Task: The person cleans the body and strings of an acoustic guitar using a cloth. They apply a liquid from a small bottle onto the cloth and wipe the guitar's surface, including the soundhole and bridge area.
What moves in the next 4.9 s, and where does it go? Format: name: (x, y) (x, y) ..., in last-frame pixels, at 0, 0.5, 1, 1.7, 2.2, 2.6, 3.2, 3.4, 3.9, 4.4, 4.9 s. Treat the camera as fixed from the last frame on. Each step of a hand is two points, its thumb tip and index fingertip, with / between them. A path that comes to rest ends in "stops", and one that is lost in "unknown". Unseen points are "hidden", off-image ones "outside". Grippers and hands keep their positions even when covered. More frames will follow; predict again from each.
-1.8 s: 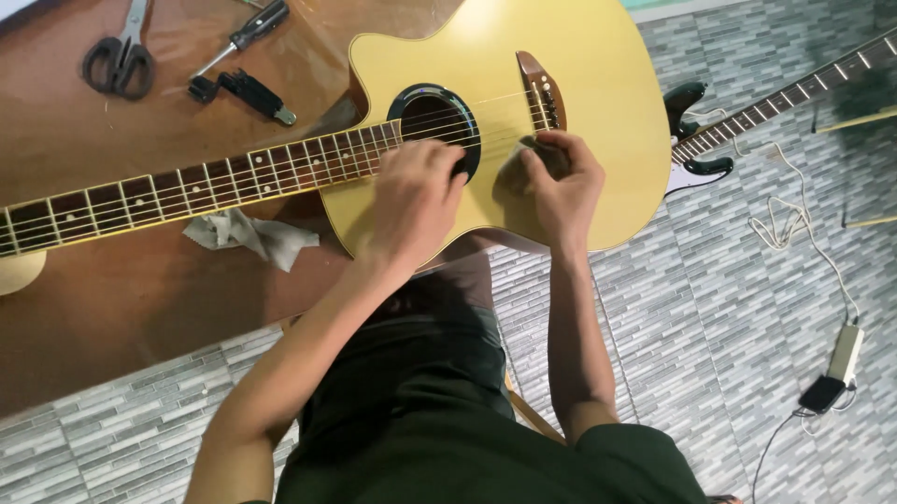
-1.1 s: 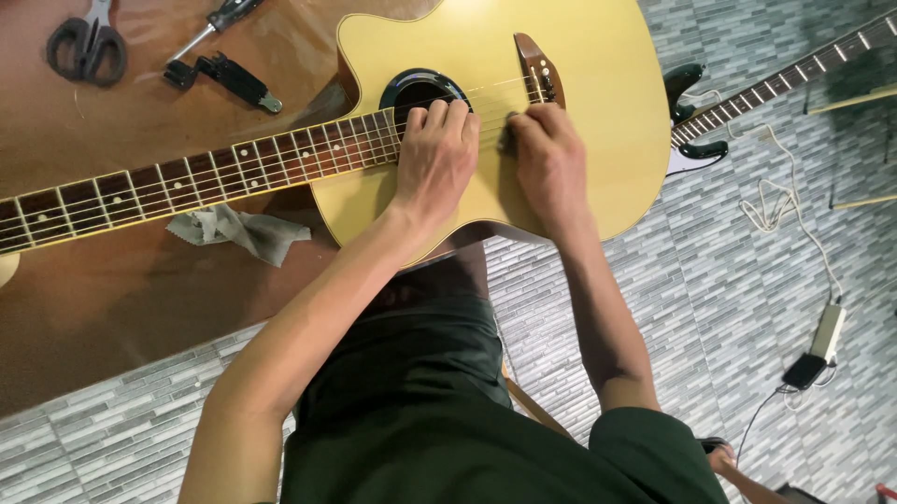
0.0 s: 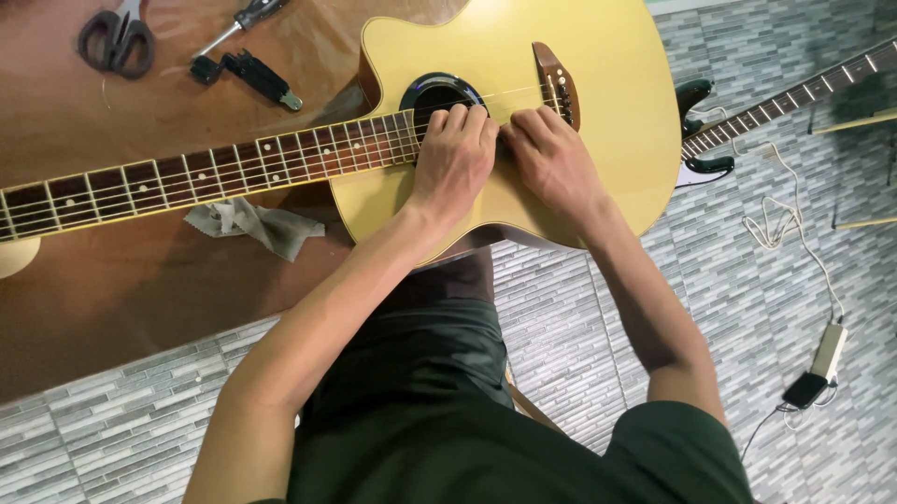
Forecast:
small grey-beige wiping cloth: (505, 136) (503, 133) (550, 149) (555, 138) (565, 125) (522, 121) (459, 115) (458, 118) (455, 126) (452, 133) (296, 159)
left hand: (481, 127)/(485, 136) (486, 126)/(485, 133) (484, 131)/(491, 134) (493, 129)/(493, 137) (439, 140)/(443, 139) (412, 166)/(407, 138) (376, 184)/(348, 151) (263, 206)/(190, 176) outside outside (114, 213)/(2, 187)
right hand: (511, 132)/(505, 130) (513, 137)/(514, 134) (569, 145)/(560, 136) (564, 135)/(565, 120) (566, 124)/(562, 112) (493, 116)/(484, 111) (476, 123)/(459, 117) (512, 130)/(502, 121) (325, 146)/(308, 140) (466, 135)/(453, 124) (319, 177)/(301, 160)

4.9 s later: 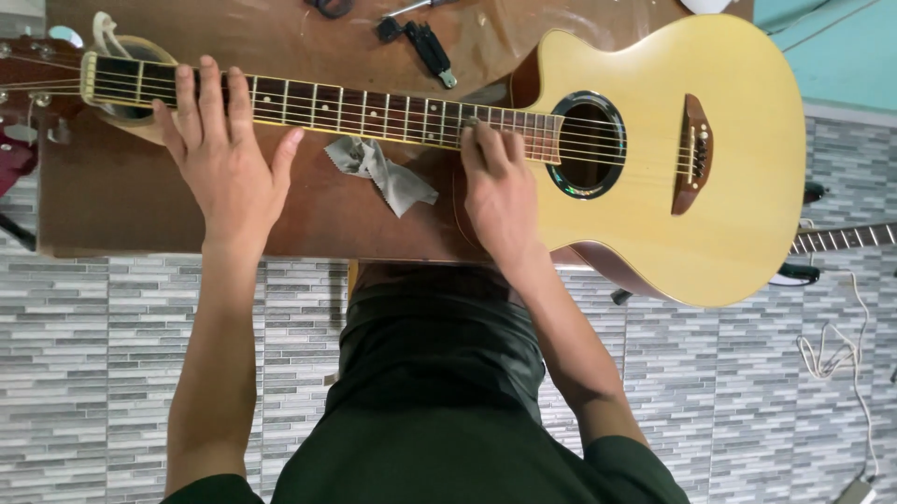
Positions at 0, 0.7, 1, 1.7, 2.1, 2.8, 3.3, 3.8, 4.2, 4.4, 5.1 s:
small grey-beige wiping cloth: (469, 127) (695, 156) (630, 159) (668, 197) (670, 238) (553, 283) (548, 266) (655, 231) (710, 195) (735, 190) (710, 192)
left hand: (306, 122)/(236, 71) (296, 138)/(265, 128) (291, 106)/(252, 111) (290, 109)/(253, 112) (308, 167)/(291, 169) (557, 261)/(569, 276) (546, 226)/(536, 247) (631, 199)/(634, 203) (700, 168)/(705, 156) (734, 167)/(715, 138) (551, 193)/(522, 123)
right hand: (482, 150)/(473, 129) (683, 168)/(681, 160) (629, 172)/(633, 158) (674, 201)/(675, 190) (683, 229)/(678, 228) (571, 259)/(575, 268) (609, 243)/(600, 233) (729, 226)/(737, 223) (754, 187)/(760, 189) (744, 192)/(773, 170) (634, 213)/(703, 181)

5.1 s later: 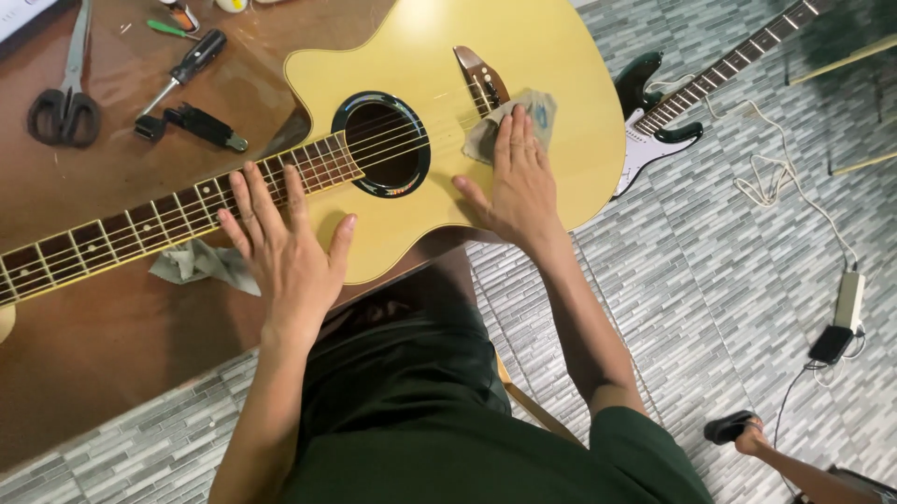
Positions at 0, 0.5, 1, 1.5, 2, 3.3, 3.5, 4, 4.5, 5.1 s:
small grey-beige wiping cloth: (510, 129) (512, 155) (527, 109) (469, 55) (473, 44) (461, 58) (498, 64) (511, 93) (489, 80) (493, 83)
right hand: (455, 183)/(504, 120) (459, 209)/(504, 146) (472, 150)/(511, 99) (422, 99)/(444, 52) (418, 79)/(456, 35) (458, 88)/(448, 67) (519, 58)/(510, 47) (517, 118)/(503, 105) (485, 81)/(486, 77) (487, 78)/(490, 83)

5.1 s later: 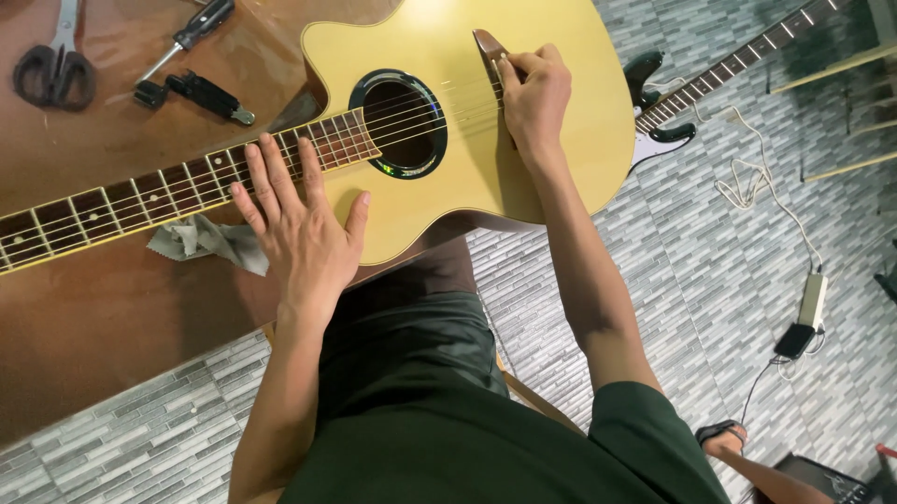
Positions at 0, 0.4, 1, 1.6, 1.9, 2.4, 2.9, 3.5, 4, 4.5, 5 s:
small grey-beige wiping cloth: (510, 67) (544, 107) (528, 91) (535, 93) (545, 117) (522, 83) (496, 42) (487, 39) (525, 114) (482, 33) (484, 191)
left hand: (366, 192)/(301, 138) (364, 192)/(298, 137) (365, 192)/(300, 140) (364, 199)/(299, 143) (370, 196)/(323, 147) (494, 106)/(506, 61) (500, 117)/(499, 68) (500, 129)/(491, 74) (484, 179)/(477, 125) (399, 271)/(379, 226) (370, 276)/(358, 258)
right hand: (504, 62)/(506, 68) (543, 103)/(535, 97) (512, 73)/(525, 80) (519, 82)/(526, 87) (537, 105)/(532, 97) (520, 80)/(512, 74) (505, 47)/(499, 38) (492, 34)/(483, 27) (525, 126)/(524, 117) (494, 24)/(481, 25) (496, 180)/(485, 174)

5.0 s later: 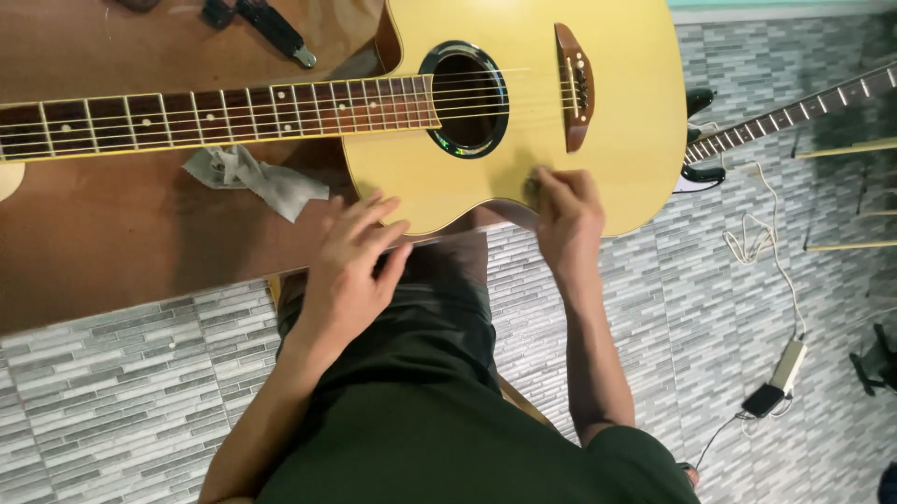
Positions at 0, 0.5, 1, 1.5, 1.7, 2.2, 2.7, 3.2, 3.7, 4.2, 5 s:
small grey-beige wiping cloth: (534, 185) (552, 185) (366, 130) (372, 171) (572, 187) (459, 174) (443, 6) outside outside (379, 48) (403, 43)
left hand: (413, 243)/(406, 223) (322, 248)/(315, 231) (307, 247)/(305, 234) (316, 239)/(318, 226) (300, 230)/(300, 221) (375, 141)/(350, 81) (416, 118)/(389, 58) (418, 120)/(385, 57) (405, 121)/(362, 68) (399, 117)/(347, 70) (403, 114)/(348, 64)
right hand: (549, 177)/(539, 169) (545, 192)/(541, 178) (365, 144)/(372, 143) (393, 181)/(392, 182) (558, 202)/(563, 190) (461, 177)/(462, 173) (458, 16)/(441, 12) outside (421, 8)/(412, 0) (399, 38)/(381, 35) (444, 35)/(422, 33)

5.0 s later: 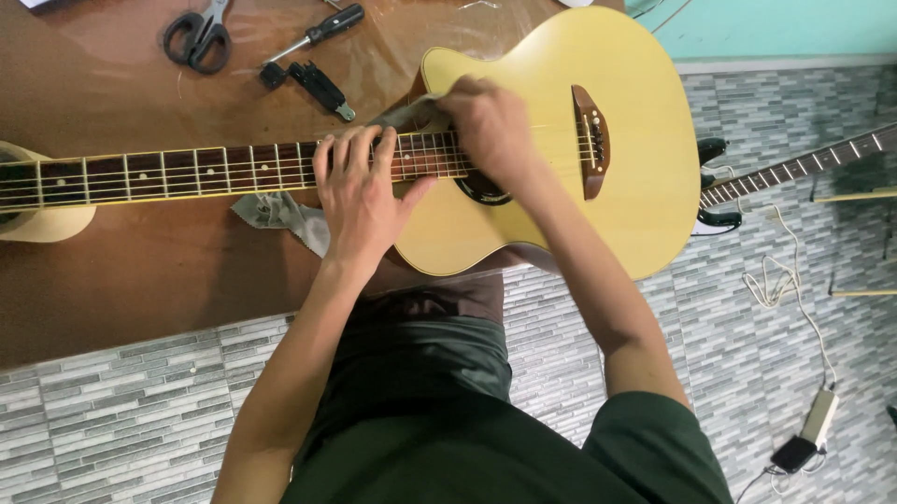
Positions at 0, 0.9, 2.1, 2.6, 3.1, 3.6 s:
small grey-beige wiping cloth: (435, 111) (507, 75) (476, 228) (544, 202) (433, 228) (506, 192)
left hand: (434, 175)/(388, 133) (434, 179)/(392, 133) (424, 230)/(385, 208) (400, 239)/(368, 203) (385, 246)/(366, 202) (401, 245)/(368, 202)
right hand: (472, 105)/(452, 103) (533, 91)/(516, 87) (502, 235)/(526, 206) (478, 278)/(530, 204) (398, 324)/(439, 226) (459, 244)/(511, 187)

